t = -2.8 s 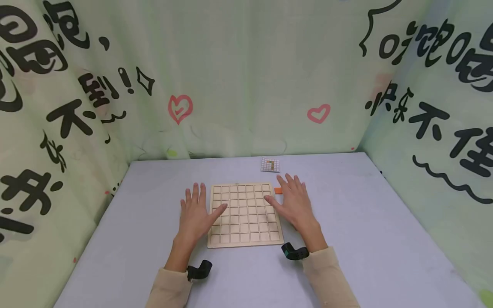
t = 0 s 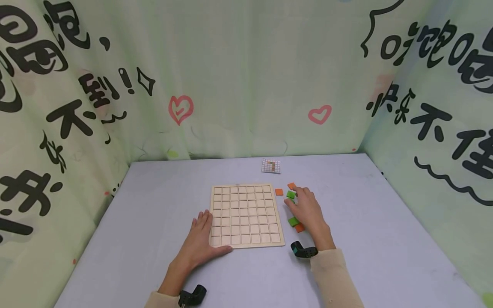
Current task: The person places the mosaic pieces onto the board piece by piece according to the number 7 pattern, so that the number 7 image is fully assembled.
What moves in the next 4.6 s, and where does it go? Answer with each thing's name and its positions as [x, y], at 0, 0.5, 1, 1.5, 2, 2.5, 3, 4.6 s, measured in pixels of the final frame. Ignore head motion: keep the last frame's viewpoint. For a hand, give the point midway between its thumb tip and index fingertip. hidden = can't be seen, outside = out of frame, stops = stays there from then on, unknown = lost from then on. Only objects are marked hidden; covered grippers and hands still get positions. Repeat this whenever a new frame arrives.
orange square mosaic tile: hidden hidden hidden [295, 207] [295, 208] [296, 207] [295, 202] [290, 193]
right hand: [296, 193] [297, 200] [297, 206] [299, 207] [298, 209] [299, 206] [299, 201] [295, 191]

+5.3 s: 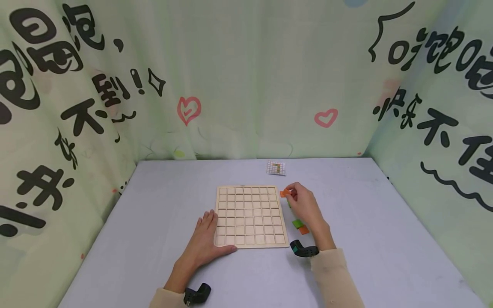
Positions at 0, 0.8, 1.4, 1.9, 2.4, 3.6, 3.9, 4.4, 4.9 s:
orange square mosaic tile: [286, 192] [275, 190] [268, 190] [262, 191] [256, 192] [245, 194] [242, 194] stops
right hand: [292, 191] [282, 189] [275, 189] [269, 189] [263, 190] [251, 191] [249, 192] stops

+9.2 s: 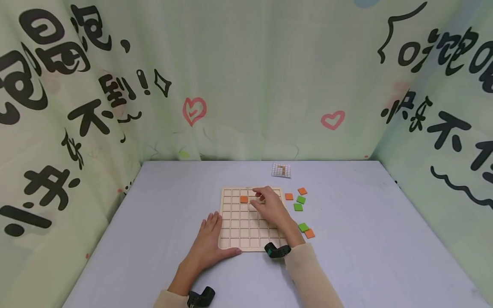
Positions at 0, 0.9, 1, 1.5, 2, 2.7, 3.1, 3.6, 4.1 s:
right hand: [258, 195] [272, 191] [274, 190] [281, 189] [288, 188] [297, 188] [300, 189] [303, 191] [305, 192]

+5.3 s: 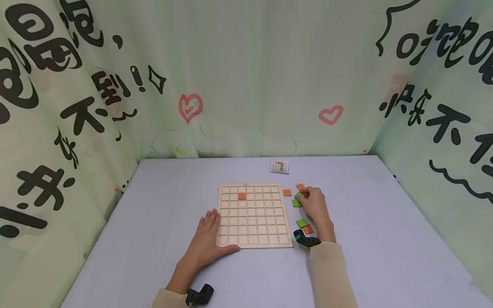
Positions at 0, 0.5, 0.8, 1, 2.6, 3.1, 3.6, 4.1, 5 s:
green square mosaic tile: [300, 195] [301, 194] [302, 193] [302, 193] [295, 185] [288, 184] [280, 185] [273, 187] [261, 191]
right hand: [304, 193] [305, 192] [307, 192] [308, 191] [301, 184] [294, 184] [288, 184] [280, 186] [268, 189]

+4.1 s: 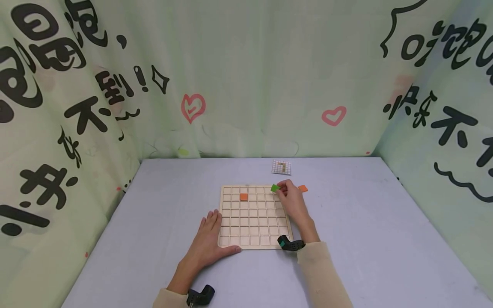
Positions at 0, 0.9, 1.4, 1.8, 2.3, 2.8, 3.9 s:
green square mosaic tile: [275, 188] [263, 192] [256, 195] [255, 196] stops
right hand: [282, 187] [270, 190] [264, 192] [262, 194] stops

